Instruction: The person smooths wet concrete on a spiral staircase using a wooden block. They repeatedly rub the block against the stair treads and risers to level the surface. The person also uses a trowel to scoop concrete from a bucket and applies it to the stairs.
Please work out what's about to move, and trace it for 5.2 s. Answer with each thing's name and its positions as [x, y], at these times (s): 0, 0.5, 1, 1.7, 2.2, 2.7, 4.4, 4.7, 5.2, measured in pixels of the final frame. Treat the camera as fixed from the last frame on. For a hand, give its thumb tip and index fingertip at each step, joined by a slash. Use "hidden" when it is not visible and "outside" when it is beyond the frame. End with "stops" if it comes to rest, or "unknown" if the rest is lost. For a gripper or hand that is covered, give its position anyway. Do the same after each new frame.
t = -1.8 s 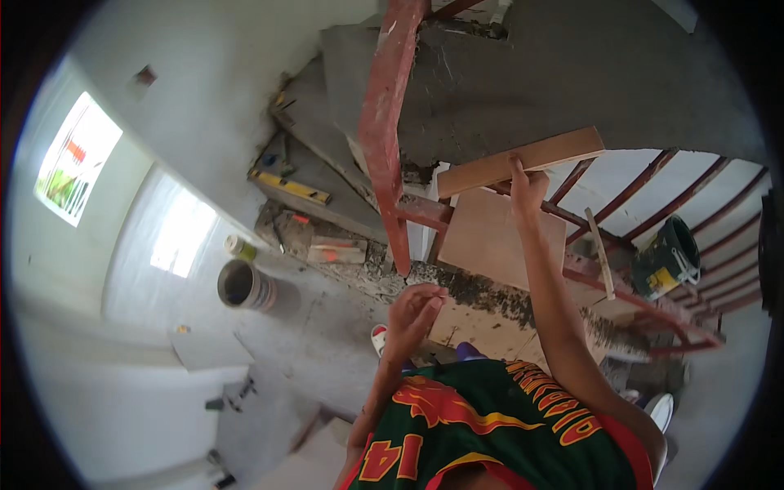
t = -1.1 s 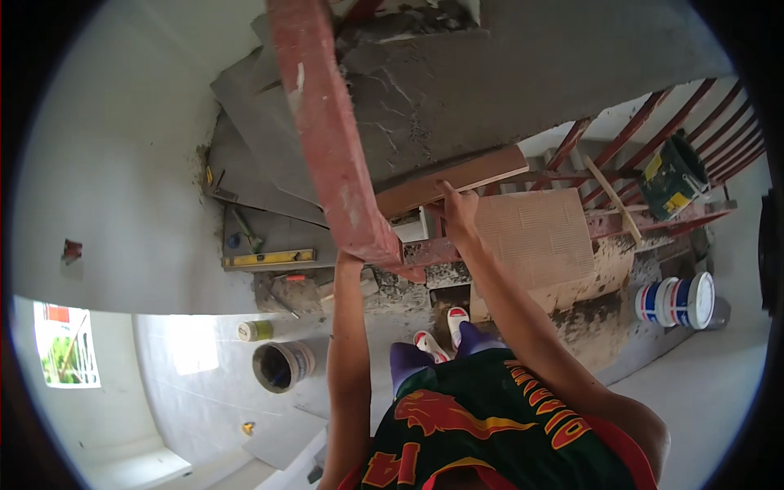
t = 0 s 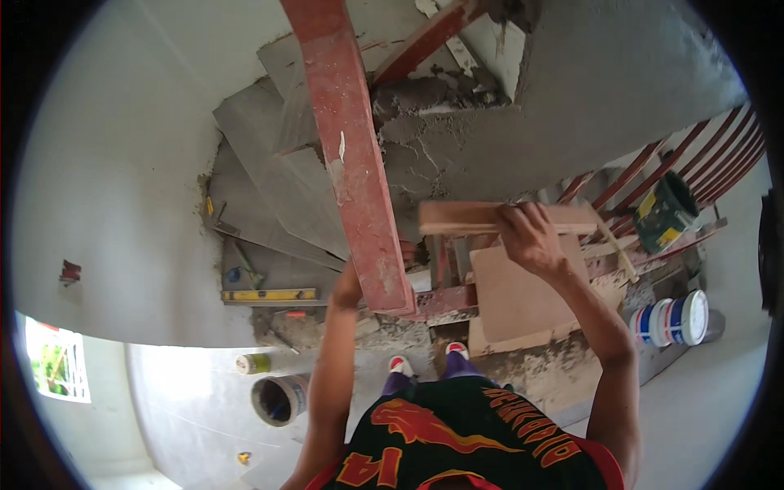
long wooden block: [507, 218] [461, 162] [442, 166] [439, 166] [407, 179] [453, 172] [430, 197] [441, 196] [535, 185]
left hand: [374, 244]/[398, 244] [323, 275]/[322, 262] [283, 305]/[289, 301] [264, 320]/[268, 319] [261, 316]/[265, 315] [263, 319]/[267, 319] [284, 309]/[285, 308] [273, 312]/[273, 310] [300, 299]/[301, 300]
right hand: [508, 232]/[498, 209] [447, 173]/[468, 145] [433, 178]/[453, 156] [430, 179]/[447, 158] [411, 194]/[418, 171] [443, 182]/[462, 167] [433, 194]/[460, 134] [437, 202]/[469, 163] [479, 130]/[444, 70]

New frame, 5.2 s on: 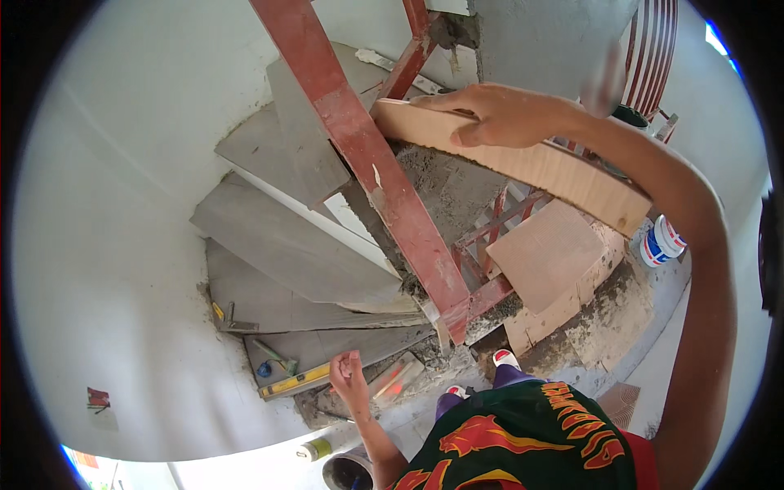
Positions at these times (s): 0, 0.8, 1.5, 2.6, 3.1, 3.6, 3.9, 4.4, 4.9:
long wooden block: [521, 156] [527, 159] [517, 161] [421, 191] [427, 184] [490, 171] outside outside outside
left hand: [353, 354]/[353, 356] [345, 360]/[347, 365] [349, 362]/[350, 366] [325, 382]/[326, 384] [332, 367]/[325, 367] [364, 318]/[348, 315] [386, 290]/[375, 287] [370, 297]/[357, 293] [351, 304]/[340, 301]
right hand: [465, 133]/[420, 99] [452, 131]/[415, 107] [458, 142]/[405, 106] [427, 212]/[441, 175] [423, 211]/[434, 177] [486, 186]/[509, 141] outside outside outside

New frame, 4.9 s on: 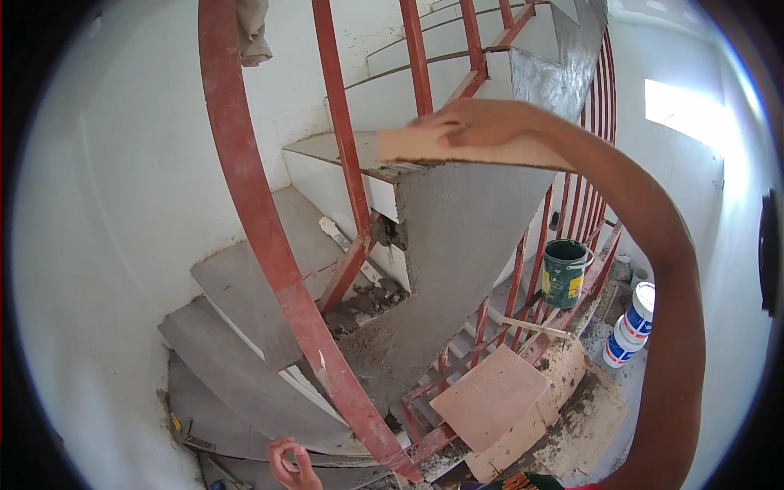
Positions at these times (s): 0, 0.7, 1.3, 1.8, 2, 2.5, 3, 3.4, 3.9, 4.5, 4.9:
long wooden block: [488, 147] [498, 145] [443, 334] [420, 366] [416, 342] [401, 339] [381, 364] [373, 369] [404, 375] [419, 370] [405, 351]
left hand: [303, 447]/[294, 444] [298, 449]/[291, 447] [328, 432]/[315, 424] [392, 373]/[350, 333] [350, 358]/[305, 329] [339, 358]/[301, 332] [332, 359]/[298, 333] [328, 356]/[299, 332] [323, 380]/[292, 361] [395, 397]/[399, 397] [402, 384]/[399, 382]
right hand: [454, 141]/[422, 124] [457, 142]/[425, 129] [441, 343]/[450, 316] [415, 383]/[429, 374] [411, 347]/[424, 344] [394, 351]/[407, 349] [376, 381]/[388, 370] [374, 384]/[383, 373] [389, 387]/[402, 376] [468, 365]/[468, 356] [427, 360]/[402, 351]

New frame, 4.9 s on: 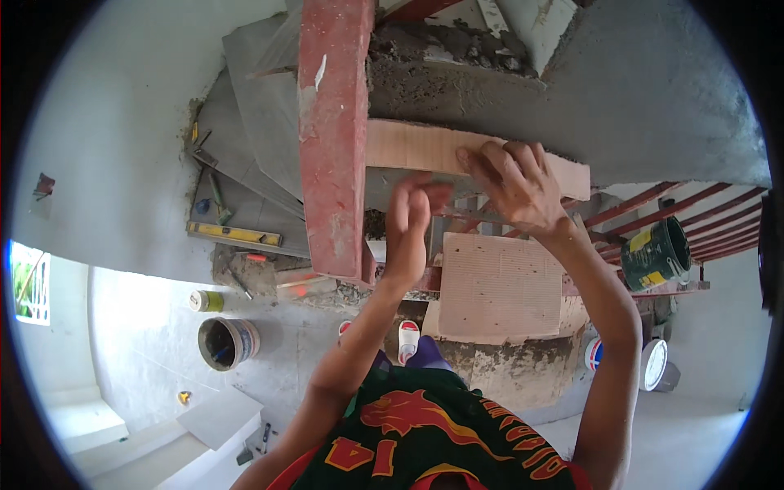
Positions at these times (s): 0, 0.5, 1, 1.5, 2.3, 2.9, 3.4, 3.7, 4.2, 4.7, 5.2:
long wooden block: [472, 154] [471, 171] [469, 173] [467, 163] [452, 187] [417, 203] [402, 160] [405, 163] [406, 192] [416, 185] [510, 243]
left hand: [433, 191]/[434, 185] [398, 172]/[406, 174] [381, 169]/[395, 173] [360, 173]/[380, 178] [366, 190]/[388, 199] [427, 235]/[401, 219] [343, 212]/[335, 191] [350, 178]/[350, 171] [358, 205]/[359, 200] [365, 196]/[362, 194] [305, 275]/[280, 244]
right hand: [487, 187]/[468, 150] [480, 197]/[457, 168] [480, 197]/[459, 171] [459, 185]/[442, 165] [451, 208]/[439, 192] [441, 215]/[424, 194] [446, 193]/[447, 166] [414, 183]/[420, 160] [413, 198]/[417, 181] [420, 194]/[415, 180] [539, 259]/[532, 237]

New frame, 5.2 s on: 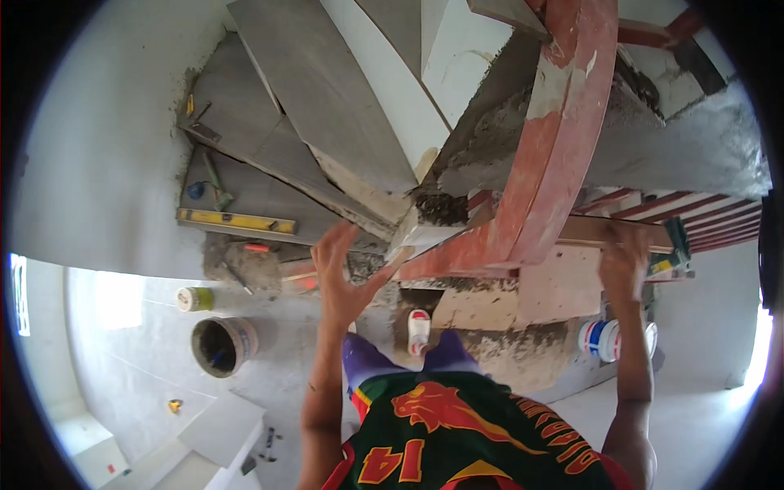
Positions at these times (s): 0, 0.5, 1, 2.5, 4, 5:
long wooden block: [588, 232] [512, 383] [433, 199] [454, 204] [465, 168] [481, 166]
left hand: [386, 266]/[358, 230] [268, 280]/[267, 267] [232, 101]/[233, 62] [333, 102]/[333, 79] [334, 102]/[334, 79] unknown
right hand: [611, 246]/[609, 227] [478, 385]/[497, 377] [442, 194]/[482, 200] [473, 199]/[497, 219] [482, 167]/[515, 175] [514, 150]/[555, 171]

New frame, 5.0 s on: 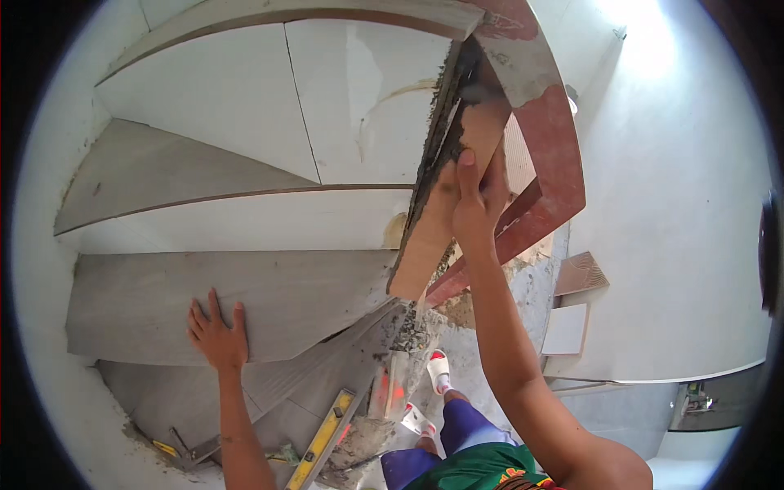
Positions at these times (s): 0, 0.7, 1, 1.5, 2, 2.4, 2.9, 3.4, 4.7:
long wooden block: [451, 184] [449, 188] [445, 187] [441, 193] [447, 180] [441, 192] [431, 265] [423, 221] [427, 222]
right hand: [469, 144]/[489, 118] [456, 175]/[476, 146] [457, 157]/[473, 133] [443, 168]/[466, 142] [456, 147]/[463, 132] [449, 163]/[484, 132] [452, 221]/[466, 207] [447, 172]/[467, 152] [447, 183]/[465, 165]

